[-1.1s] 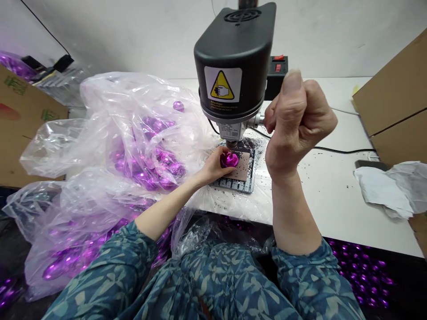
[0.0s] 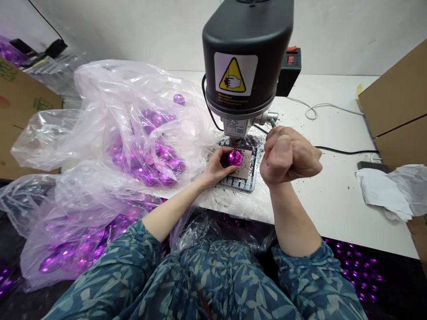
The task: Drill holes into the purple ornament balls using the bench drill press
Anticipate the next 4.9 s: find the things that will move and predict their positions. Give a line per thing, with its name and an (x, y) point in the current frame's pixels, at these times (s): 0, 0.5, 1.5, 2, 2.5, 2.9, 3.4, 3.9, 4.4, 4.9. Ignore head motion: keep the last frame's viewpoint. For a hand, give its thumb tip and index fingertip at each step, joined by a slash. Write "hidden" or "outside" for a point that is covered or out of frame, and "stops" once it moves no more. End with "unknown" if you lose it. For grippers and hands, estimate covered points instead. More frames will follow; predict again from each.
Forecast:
drill press feed lever: (273, 127) (272, 131) (274, 120) (270, 114) (274, 113) (277, 117) (283, 116) (281, 120) (275, 124) (273, 130)
shiny purple ornament ball: hidden hidden hidden hidden hidden (211, 156) (230, 154) (236, 158) stops
right hand: (280, 140)/(278, 166) (267, 153)/(273, 173) unknown

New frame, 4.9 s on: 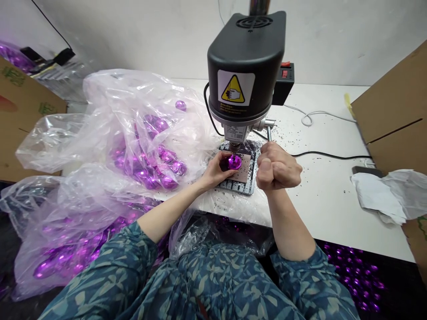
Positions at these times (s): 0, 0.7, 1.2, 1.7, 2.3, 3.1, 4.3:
drill press feed lever: (270, 136) (270, 126) (268, 123) (269, 124) (275, 126) (274, 127) (269, 134)
shiny purple ornament ball: (235, 163) (233, 232) hidden hidden hidden hidden hidden
shiny purple ornament ball: hidden hidden hidden (182, 147) (225, 158) (233, 161) (235, 162)
left hand: (239, 171)/(232, 156) (235, 251)/(242, 244) (171, 152)/(175, 150) (186, 153)/(188, 143) (224, 157)/(224, 148) (237, 168)/(234, 154) (240, 169)/(232, 157)
right hand: (264, 155)/(271, 176) (296, 79)/(291, 127) (303, 77)/(287, 130) (301, 82)/(289, 133) (298, 95)/(285, 137) (295, 100)/(287, 139) (269, 154)/(275, 173)

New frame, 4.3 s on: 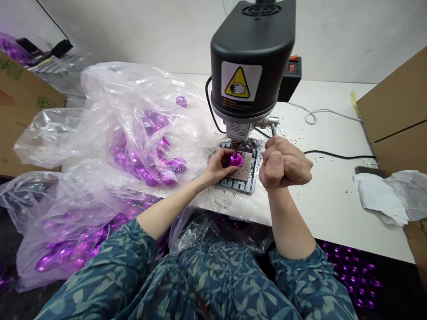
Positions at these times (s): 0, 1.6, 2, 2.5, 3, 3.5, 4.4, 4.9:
drill press feed lever: (274, 132) (272, 121) (274, 123) (281, 125) (282, 124) (282, 124) (273, 135) (275, 127)
shiny purple ornament ball: hidden hidden (210, 156) (219, 158) (229, 157) (235, 160) (235, 161) (238, 218)
right hand: (273, 153)/(278, 172) (319, 73)/(293, 136) (318, 77)/(292, 130) (317, 87)/(295, 132) (313, 93)/(296, 133) (306, 97)/(288, 134) (271, 154)/(273, 174) (311, 75)/(297, 123)

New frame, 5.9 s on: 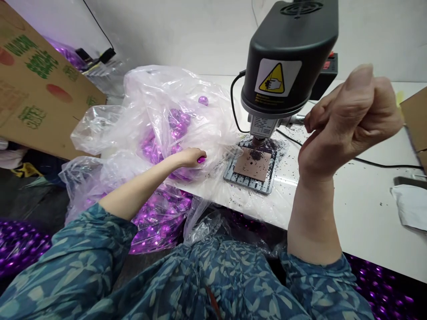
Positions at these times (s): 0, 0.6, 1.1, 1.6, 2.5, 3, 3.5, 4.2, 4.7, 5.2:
drill press feed lever: (305, 121) (309, 121) (316, 121) (314, 121) (308, 123) (303, 128) (302, 132) (308, 123) (307, 118) (308, 118)
shiny purple ornament ball: (201, 159) (241, 157) (259, 155) (263, 159) (262, 157) (260, 157) (258, 157) (251, 225) hidden hidden
left hand: (198, 163)/(204, 160) (230, 145)/(237, 145) (251, 157)/(248, 147) (255, 168)/(253, 152) (257, 165)/(253, 152) (257, 165)/(250, 153) (257, 166)/(250, 154) (246, 239)/(256, 234) (193, 148)/(193, 143) (193, 157)/(195, 151)
right hand: (367, 70)/(325, 126) (366, 76)/(328, 127) (366, 83)/(330, 130) (353, 86)/(317, 129) (324, 121)/(312, 158) (308, 140)/(302, 165) (299, 149)/(300, 174) (372, 58)/(332, 112) (381, 48)/(333, 116) (375, 57)/(327, 120)

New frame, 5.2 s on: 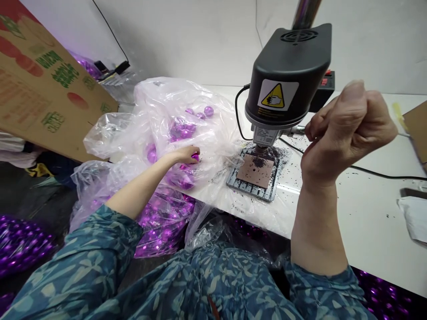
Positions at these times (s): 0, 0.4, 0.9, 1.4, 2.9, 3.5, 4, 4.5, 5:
drill press feed lever: (306, 132) (309, 134) (313, 134) (314, 134) (305, 138) (303, 137) (303, 134) (307, 135) (312, 135)
shiny purple ornament ball: (195, 156) (234, 165) (250, 165) (256, 168) (257, 167) hidden hidden hidden hidden
shiny purple ornament ball: hidden hidden (197, 150) (197, 150) (197, 150) (197, 150) (218, 158) (239, 165) (258, 166)
left hand: (197, 163)/(199, 157) (231, 159)/(238, 158) (253, 168)/(250, 158) (259, 175)/(256, 160) (260, 175)/(256, 160) (247, 252)/(255, 246) (199, 153)/(198, 147) (235, 164)/(237, 154) (256, 172)/(252, 157)
right hand: (358, 86)/(324, 134) (359, 89)/(330, 132) (354, 99)/(331, 134) (355, 101)/(329, 136) (313, 146)/(304, 172) (350, 97)/(325, 134) (351, 92)/(323, 135) (348, 98)/(324, 138) (347, 105)/(325, 141)

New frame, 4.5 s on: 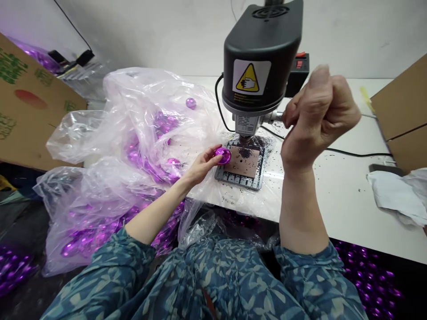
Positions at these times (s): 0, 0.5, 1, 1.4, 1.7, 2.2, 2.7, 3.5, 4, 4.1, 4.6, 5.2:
shiny purple ornament ball: (223, 156) (242, 155) (243, 156) (247, 157) (247, 156) (245, 156) (243, 159) hidden hidden hidden hidden hidden
shiny purple ornament ball: (173, 164) (173, 164) (173, 164) (173, 164) (173, 164) (173, 164) (173, 164) (179, 157) (183, 153) (195, 148) (232, 152) (245, 157)
left hand: (221, 156)/(223, 146) (243, 162)/(239, 147) (244, 164)/(238, 150) (247, 164)/(241, 151) (247, 165)/(239, 152) (247, 164)/(240, 152) (247, 166)/(238, 155) (174, 158)/(185, 152) (192, 155)/(191, 152) (197, 144)/(200, 140) (234, 153)/(231, 144) (247, 166)/(242, 150)
right hand: (320, 71)/(302, 119) (320, 79)/(302, 122) (317, 85)/(305, 122) (315, 87)/(301, 129) (297, 120)/(290, 153) (285, 141)/(284, 164) (315, 73)/(298, 128) (322, 72)/(300, 128) (320, 79)/(297, 130) (321, 79)/(299, 130) (321, 88)/(298, 131) (323, 98)/(298, 136)

